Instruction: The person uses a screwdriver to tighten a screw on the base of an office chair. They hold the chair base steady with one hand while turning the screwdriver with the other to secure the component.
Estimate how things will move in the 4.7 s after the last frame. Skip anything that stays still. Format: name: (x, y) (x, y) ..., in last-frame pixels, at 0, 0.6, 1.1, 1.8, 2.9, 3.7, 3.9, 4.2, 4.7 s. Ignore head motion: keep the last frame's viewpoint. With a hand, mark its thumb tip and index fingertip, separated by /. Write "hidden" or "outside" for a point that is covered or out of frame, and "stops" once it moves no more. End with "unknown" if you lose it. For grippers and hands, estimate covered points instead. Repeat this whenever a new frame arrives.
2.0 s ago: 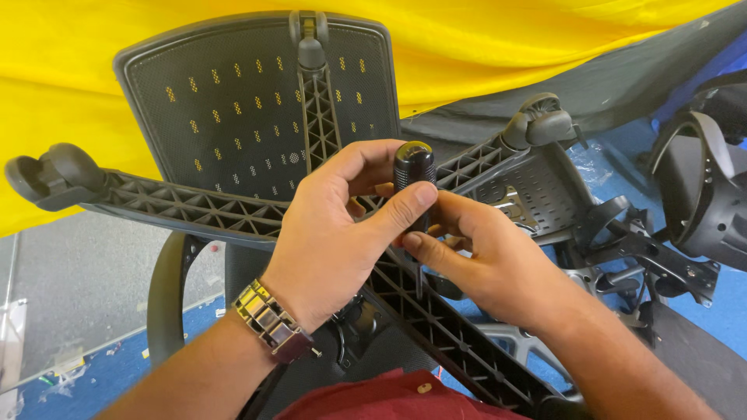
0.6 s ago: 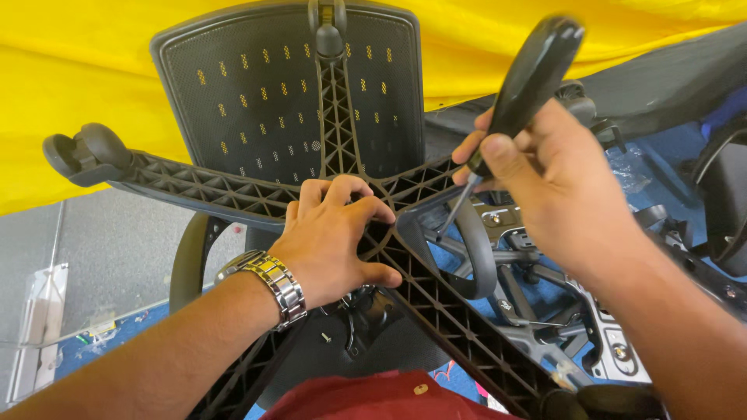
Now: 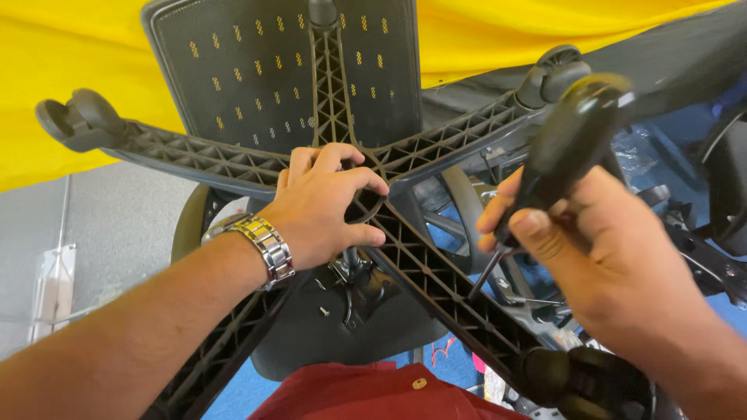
black-handled screwdriver: (543, 187) (487, 201) (492, 196) (491, 199) (473, 205) (480, 193) (475, 202) (473, 194) (472, 187)
left hand: (379, 244)/(384, 193) (532, 208)/(503, 156) (509, 208)/(496, 158) (508, 199)/(497, 138) (496, 204)/(494, 141) (484, 175)/(486, 130) (502, 200)/(499, 130) (481, 184)/(497, 117) (481, 150)/(492, 108)
right hand: (517, 217)/(507, 199) (476, 241)/(470, 225) (482, 246)/(468, 229) (480, 251)/(475, 218) (461, 260)/(466, 226) (477, 239)/(464, 220) (467, 249)/(467, 218) (471, 246)/(464, 221) (476, 242)/(463, 224)

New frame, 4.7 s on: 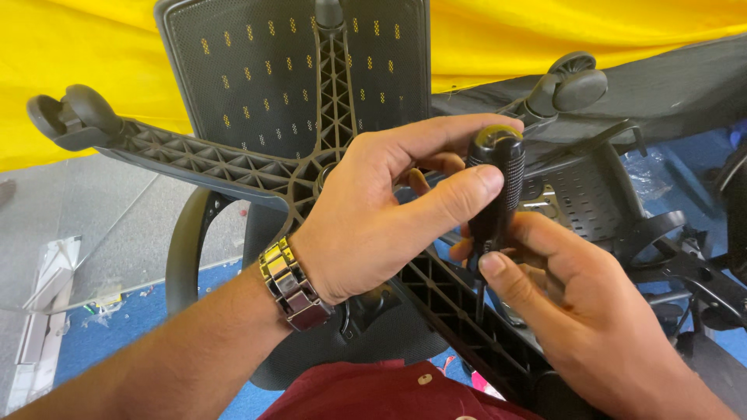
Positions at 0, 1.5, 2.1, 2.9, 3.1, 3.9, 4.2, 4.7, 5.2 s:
black-handled screwdriver: (490, 210) (479, 204) (475, 198) (463, 198) (459, 203) (469, 200) (466, 199) (470, 198) (462, 203)
left hand: (508, 177)/(518, 130) (491, 161)/(491, 95) (482, 154)/(490, 100) (465, 159)/(476, 100) (473, 168)/(477, 110) (473, 155)/(478, 112) (478, 157)/(478, 94) (486, 161)/(483, 99) (474, 183)/(479, 112)
right hand: (490, 266)/(476, 244) (466, 254)/(444, 231) (479, 238)/(448, 230) (468, 245)/(438, 232) (464, 250)/(458, 235) (458, 242)/(441, 229) (468, 236)/(437, 230) (469, 235)/(451, 239) (457, 245)/(447, 243)

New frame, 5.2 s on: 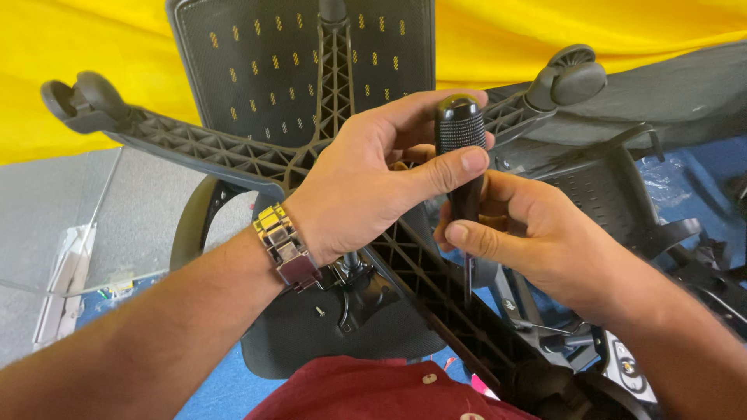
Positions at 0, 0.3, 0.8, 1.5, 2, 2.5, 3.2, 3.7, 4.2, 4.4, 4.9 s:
black-handled screwdriver: (463, 189) (461, 189) (463, 194) (470, 196) (467, 197) (468, 197) (458, 197) (460, 196) (451, 198) (460, 197) (460, 195)
left hand: (473, 166)/(481, 101) (471, 159)/(482, 114) (482, 168)/(482, 96) (477, 164)/(488, 96) (475, 166)/(487, 106) (476, 174)/(489, 108) (467, 168)/(474, 112) (470, 165)/(484, 132) (464, 161)/(468, 120) (467, 170)/(466, 133) (464, 167)/(474, 124)
right hand: (458, 231)/(449, 231) (460, 228)/(444, 225) (449, 233)/(437, 223) (468, 233)/(447, 229) (464, 232)/(452, 226) (461, 235)/(449, 223) (464, 233)/(435, 232) (460, 233)/(438, 234) (459, 235)/(438, 237) (444, 238)/(442, 226) (450, 234)/(437, 233)

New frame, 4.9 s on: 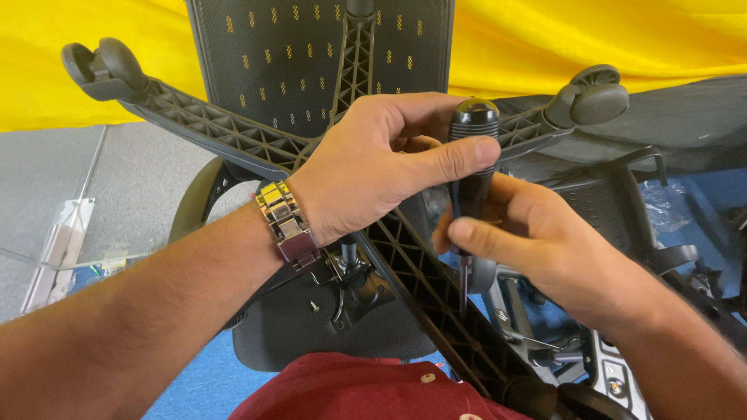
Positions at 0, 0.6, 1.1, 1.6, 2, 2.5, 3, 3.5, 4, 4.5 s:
black-handled screwdriver: (470, 190) (466, 190) (467, 192) (460, 192) (461, 193) (462, 193) (451, 196) (444, 198) (449, 196) (451, 197)
left hand: (479, 159)/(490, 119) (483, 149)/(491, 113) (486, 149)/(492, 113) (476, 148)/(475, 107) (475, 148)/(477, 107) (472, 151)/(486, 113) (466, 146)/(482, 107) (463, 149)/(472, 117) (467, 158)/(471, 129) (474, 156)/(482, 128)
right hand: (457, 228)/(442, 227) (463, 225)/(437, 226) (460, 223)/(434, 224) (449, 221)/(427, 226) (443, 218)/(423, 214) (434, 225)/(432, 235) (436, 210)/(429, 217) (436, 216)/(428, 218) (443, 227)/(428, 223) (443, 235)/(440, 245)

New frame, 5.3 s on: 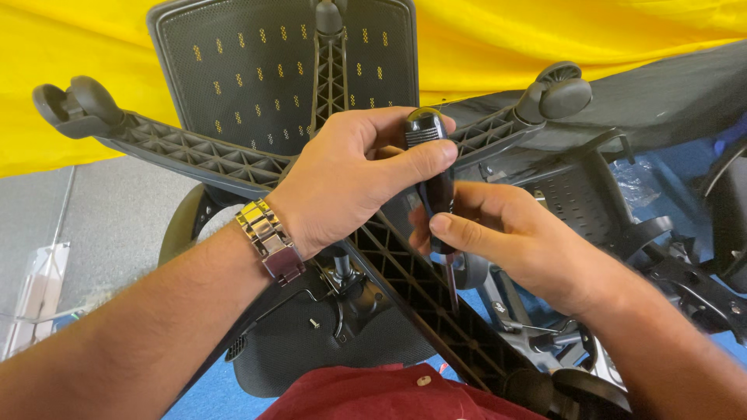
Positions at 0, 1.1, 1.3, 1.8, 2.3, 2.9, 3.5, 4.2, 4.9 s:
left hand: (449, 153)/(456, 133) (461, 174)/(449, 136) (457, 175)/(449, 141) (452, 171)/(444, 143) (453, 153)/(445, 156) (448, 141)/(424, 172) (456, 156)/(444, 160) (451, 147)/(446, 127) (451, 154)/(446, 167)

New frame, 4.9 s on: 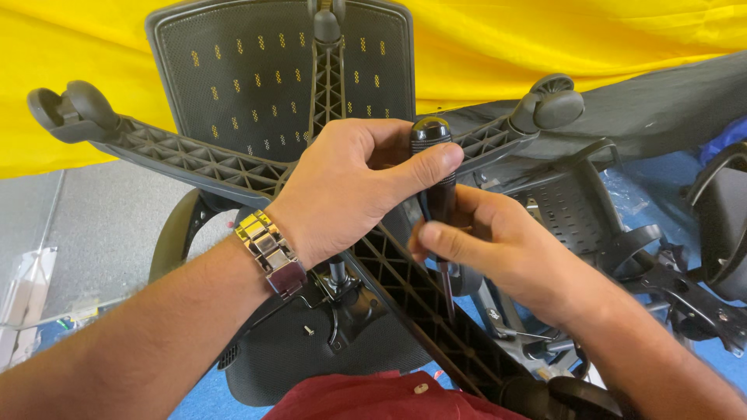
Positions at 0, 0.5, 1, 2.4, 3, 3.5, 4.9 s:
left hand: (447, 162)/(441, 174) (449, 160)/(443, 173) (453, 156)/(445, 169) (440, 171)/(411, 188) (447, 168)/(438, 165) (442, 168)/(435, 172) (437, 163)/(441, 148)

